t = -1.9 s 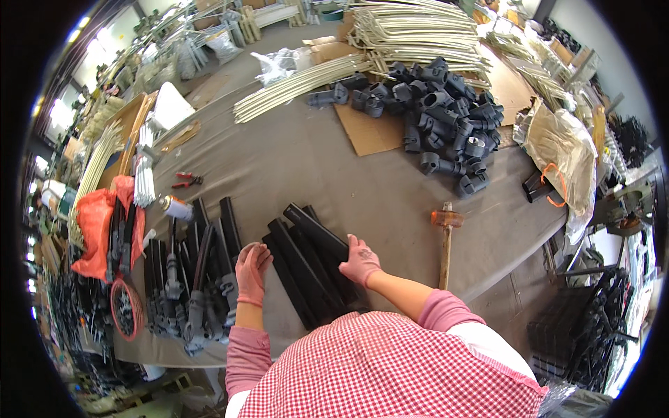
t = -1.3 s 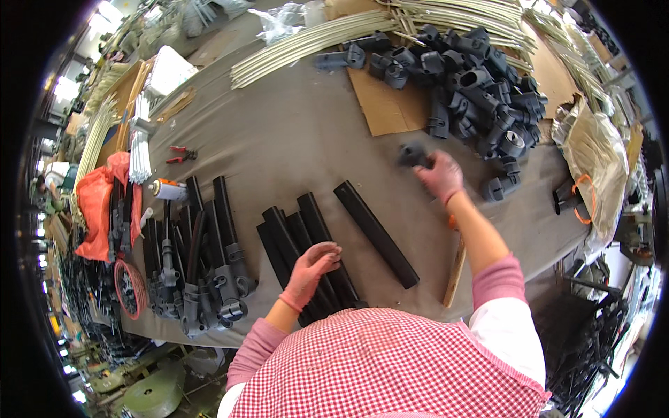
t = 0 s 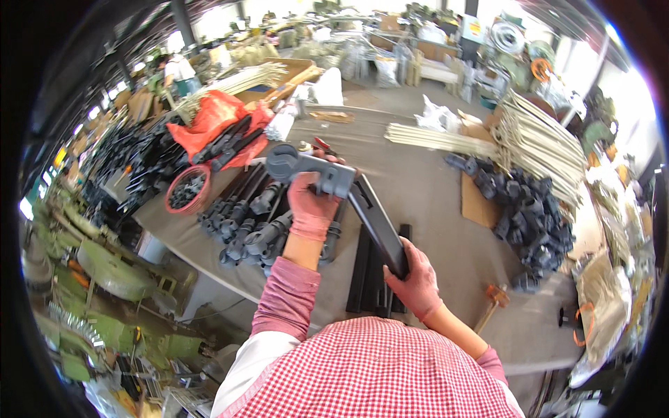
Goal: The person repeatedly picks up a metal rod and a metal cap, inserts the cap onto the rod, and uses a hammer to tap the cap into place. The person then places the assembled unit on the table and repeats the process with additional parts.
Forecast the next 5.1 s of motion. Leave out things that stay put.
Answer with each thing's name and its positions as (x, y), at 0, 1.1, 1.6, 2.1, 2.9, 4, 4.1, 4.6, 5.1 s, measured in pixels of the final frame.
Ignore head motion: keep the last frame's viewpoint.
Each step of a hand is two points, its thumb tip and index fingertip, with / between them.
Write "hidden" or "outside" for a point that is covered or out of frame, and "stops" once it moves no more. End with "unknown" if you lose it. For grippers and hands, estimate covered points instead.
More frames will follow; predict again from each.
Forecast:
black metal tube: (378, 225) (382, 252) (303, 215) hidden hidden hidden hidden hidden hidden
grey joint cap: (308, 170) (310, 266) (283, 253) hidden hidden hidden hidden hidden hidden
black metal tube: (405, 238) (405, 238) (405, 238) (405, 238) (403, 270) (441, 262) (436, 262) (406, 256) (364, 252)
grey joint cap: (526, 282) (526, 282) (526, 282) (468, 277) (355, 259) (309, 292) (304, 294) (321, 265) (296, 171)
left hand: (314, 175)/(321, 153) (324, 254)/(337, 256) (271, 232)/(289, 231) (342, 265)/(350, 268) (337, 264)/(342, 258) (305, 301)/(310, 293) (307, 303)/(299, 290) (336, 277)/(335, 265) (302, 167)/(312, 158)
right hand: (390, 270)/(404, 240) (414, 279)/(419, 258) (474, 300)/(486, 292) (512, 276)/(522, 273) (407, 305)/(397, 293) (431, 262)/(431, 258) (427, 261)/(425, 256) (404, 277)/(395, 280) (369, 296)/(371, 294)

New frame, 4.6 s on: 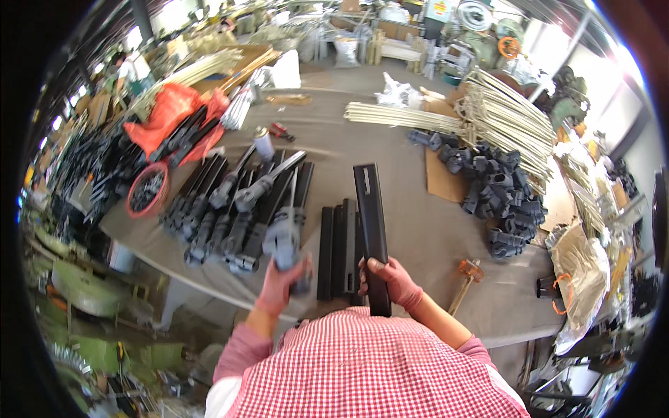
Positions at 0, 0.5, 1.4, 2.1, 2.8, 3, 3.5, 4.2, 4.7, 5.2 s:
black metal tube: (372, 238) (327, 238) (332, 235) (223, 201) (212, 185) hidden hidden hidden hidden hidden
grey joint cap: (286, 254) (248, 160) (293, 132) (196, 253) (194, 222) hidden hidden hidden hidden hidden
grey joint cap: hidden hidden hidden hidden hidden hidden (496, 250) (450, 254) (414, 250) (315, 242)
grey joint cap: hidden hidden hidden hidden hidden hidden hidden (456, 218) (395, 216) (395, 216)
left hand: (301, 267)/(299, 254) (253, 154)/(263, 144) (303, 144)/(315, 141) (191, 238)/(200, 232) (191, 211)/(204, 207) (219, 214)/(229, 214) (311, 276)/(296, 268) (335, 278)/(306, 258) (342, 286)/(334, 273) (328, 245)/(329, 232)
right hand: (371, 261)/(362, 264) (337, 285)/(338, 282) (337, 291)/(338, 288) (391, 278)/(387, 278) (394, 292)/(393, 294) (440, 282)/(443, 281) (510, 240)/(525, 253) (459, 230)/(464, 232) (416, 236)/(429, 230) (357, 257)/(350, 257)

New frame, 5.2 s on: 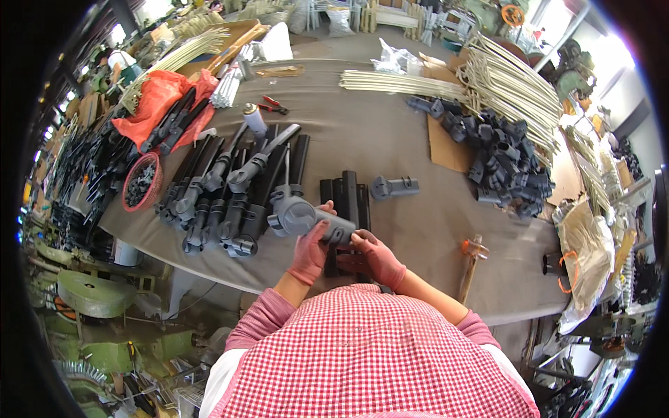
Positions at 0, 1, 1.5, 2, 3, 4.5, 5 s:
black metal tube: (350, 199) (378, 210) (352, 209) (344, 216) (345, 234) hidden hidden
grey joint cap: (314, 220) (314, 241) (268, 157) (275, 136) (320, 156) hidden hidden
black metal tube: (364, 207) (364, 207) (364, 207) (364, 207) (364, 207) (364, 207) (349, 199)
grey joint cap: (395, 188) (395, 188) (395, 188) (395, 188) (395, 188) (389, 191) (319, 228)
left hand: (326, 224)/(327, 210) (325, 253)/(328, 240) (281, 166)/(288, 141) (285, 139)/(301, 127) (329, 168)/(339, 172) (321, 227)/(331, 231) (337, 244)/(342, 245)
right hand: (358, 235)/(351, 234) (383, 251)/(381, 246) (373, 272)/(374, 254) (359, 227)/(338, 236) (337, 259)/(346, 241) (399, 207)/(397, 187) (351, 250)/(352, 233)

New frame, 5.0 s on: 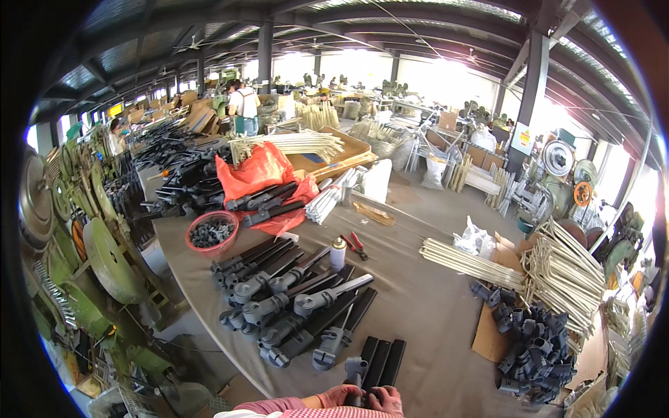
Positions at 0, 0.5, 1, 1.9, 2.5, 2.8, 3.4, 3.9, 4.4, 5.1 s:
black metal tube: (392, 366) (396, 382) (365, 379) (335, 408) (400, 394) (358, 410) outside (353, 414) outside (453, 407)
grey joint cap: (355, 378) (344, 395) (319, 333) (315, 293) (307, 335) (294, 279) (332, 276) (394, 283) (402, 339) (387, 406)
left hand: (360, 393)/(363, 395) (342, 409)/(346, 402) (320, 338)/(334, 330) (316, 315)/(334, 310) (314, 339)/(329, 334) (302, 302)/(317, 275) (339, 286)/(351, 282) (405, 311)/(409, 306) (408, 363)/(412, 361) (387, 397)/(395, 398)
right hand: (367, 401)/(376, 388) (386, 409)/(399, 405) (366, 406)/(375, 405) (360, 407)/(353, 393) (394, 381)/(406, 359) (366, 392)/(356, 368) (362, 394)/(348, 384) (373, 392)/(357, 382) (377, 398)/(371, 386) (450, 385)/(445, 389)

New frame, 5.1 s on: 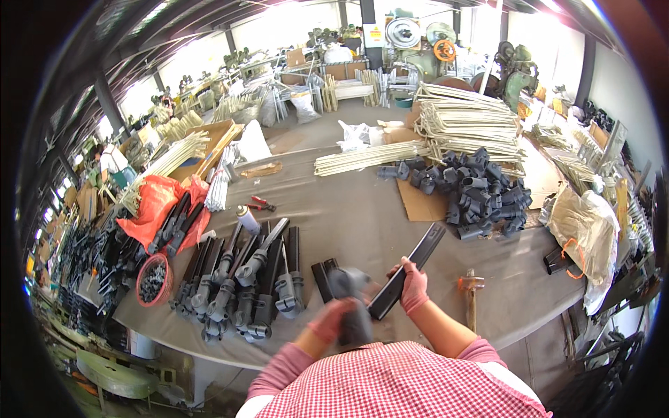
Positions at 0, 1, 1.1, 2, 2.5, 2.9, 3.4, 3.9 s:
wooden-handled hammer: (471, 298) (470, 285) (481, 270) (448, 285) stops
black metal tube: (408, 271) (416, 299) (415, 298) (396, 254) (316, 296) (338, 313) (312, 308) (237, 268)
grey joint cap: (351, 305) (389, 335) (391, 335) (356, 297) (238, 236) (292, 255) (245, 323) (220, 302)
left hand: (347, 298)/(358, 296) (383, 341)/(379, 329) (383, 341)/(380, 329) (364, 305)/(363, 293) (244, 228)/(252, 223) (302, 261)/(312, 260) (245, 313)/(256, 311) (197, 293)/(212, 283)
right hand: (404, 259)/(404, 265) (470, 289)/(468, 302) (478, 281)/(474, 294) (392, 261)/(390, 260) (323, 329)/(322, 313) (328, 324)/(329, 313) (386, 293)/(382, 292) (376, 327)/(374, 329)

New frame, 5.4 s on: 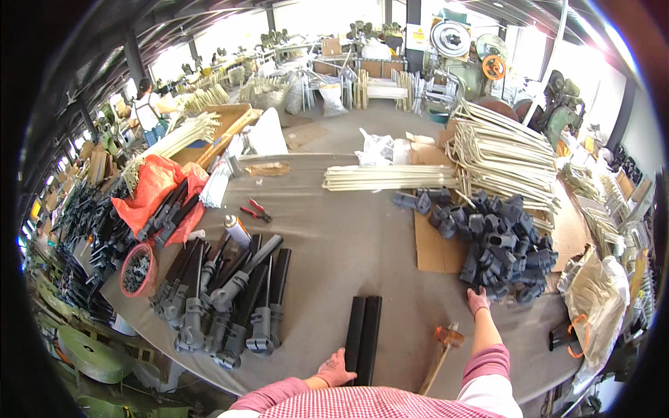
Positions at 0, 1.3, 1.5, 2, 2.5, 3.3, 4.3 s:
black metal tube: (369, 340) (381, 332) (349, 328) (294, 353) (300, 358) (303, 356) (398, 334)
grey joint cap: (479, 282) (259, 344) (240, 321) (190, 303) (202, 304) (195, 277) (358, 368)
left hand: (355, 375)/(340, 348) (272, 352)/(271, 333) (249, 323)/(245, 309) (193, 301)/(195, 282) (220, 326)/(234, 303) (177, 261)/(191, 259) (352, 392)/(349, 369)
right hand: (468, 294)/(483, 285) (374, 364)/(393, 346) (352, 376)/(362, 354) (299, 409)/(301, 398) (300, 417)/(299, 413) (316, 408)/(320, 389) (431, 372)/(451, 364)

